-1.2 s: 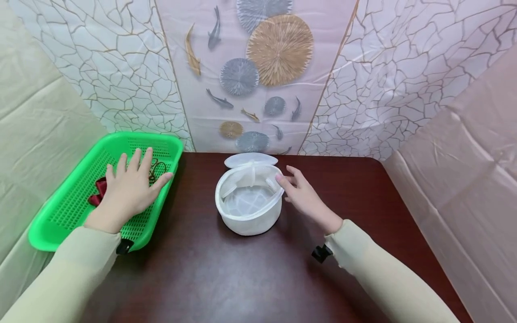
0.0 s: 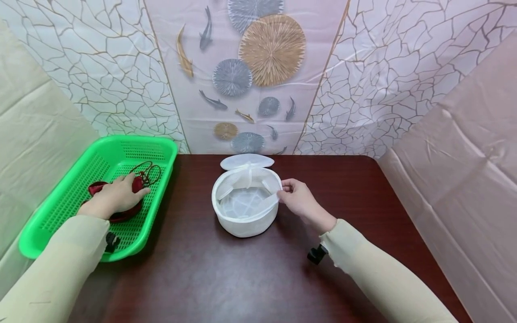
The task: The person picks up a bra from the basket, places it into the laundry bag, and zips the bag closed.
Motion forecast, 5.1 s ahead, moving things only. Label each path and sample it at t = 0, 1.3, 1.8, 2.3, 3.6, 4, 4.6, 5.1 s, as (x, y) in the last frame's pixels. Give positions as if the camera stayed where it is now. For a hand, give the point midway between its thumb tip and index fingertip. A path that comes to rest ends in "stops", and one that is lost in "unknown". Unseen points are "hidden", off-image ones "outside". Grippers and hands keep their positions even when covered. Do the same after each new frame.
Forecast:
dark red bra: (126, 199) (115, 187) hidden hidden (155, 149) (176, 146) (223, 170) (239, 188)
left hand: (150, 180) (138, 194) unknown

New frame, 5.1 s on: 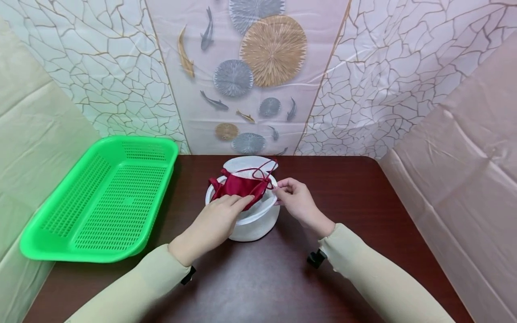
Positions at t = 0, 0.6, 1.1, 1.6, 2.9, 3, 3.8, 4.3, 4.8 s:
dark red bra: (241, 188) (241, 194) (242, 195) (240, 201) (242, 204) (242, 205) (228, 196) (231, 199) (232, 200)
left hand: (252, 205) (252, 214) (257, 212) (233, 190) (229, 199) (230, 198) (214, 190) (214, 186) (212, 170)

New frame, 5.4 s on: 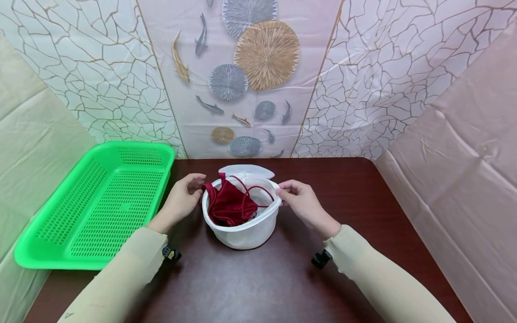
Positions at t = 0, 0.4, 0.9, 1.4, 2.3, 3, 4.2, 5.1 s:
dark red bra: (231, 204) (231, 204) (233, 202) (232, 203) (237, 210) (238, 212) (231, 208) (230, 208)
left hand: (210, 183) (210, 188) (196, 179) (192, 167) (247, 183) (247, 192) (213, 189) (203, 211)

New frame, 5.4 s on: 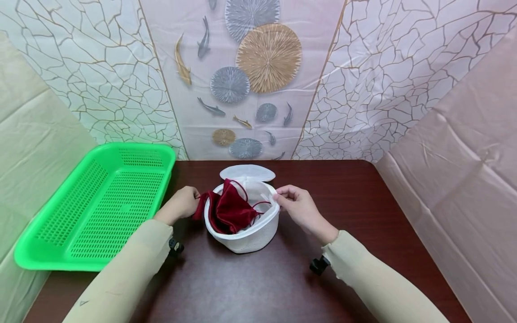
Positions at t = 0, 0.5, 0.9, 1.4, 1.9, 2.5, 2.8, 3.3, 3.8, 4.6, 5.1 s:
left hand: (204, 201) (205, 180) (213, 169) (247, 183) (256, 208) (220, 181) (220, 187) (230, 204) (218, 193) (224, 180) (233, 184)

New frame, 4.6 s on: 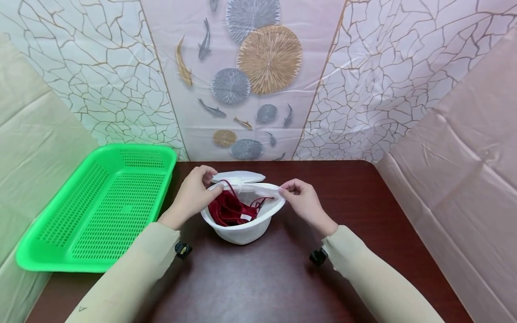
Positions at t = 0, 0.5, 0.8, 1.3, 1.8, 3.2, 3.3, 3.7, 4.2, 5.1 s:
left hand: (225, 181) (234, 185) (233, 186) (221, 174) (218, 171) (245, 193) (241, 188) (228, 180) (221, 185) (224, 186)

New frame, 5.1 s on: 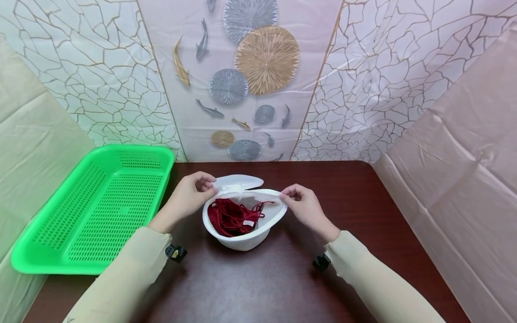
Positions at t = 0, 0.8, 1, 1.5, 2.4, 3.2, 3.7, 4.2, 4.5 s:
left hand: (222, 186) (211, 175) (210, 176) (215, 174) (215, 172) (216, 167) (217, 171) (217, 188) (219, 200)

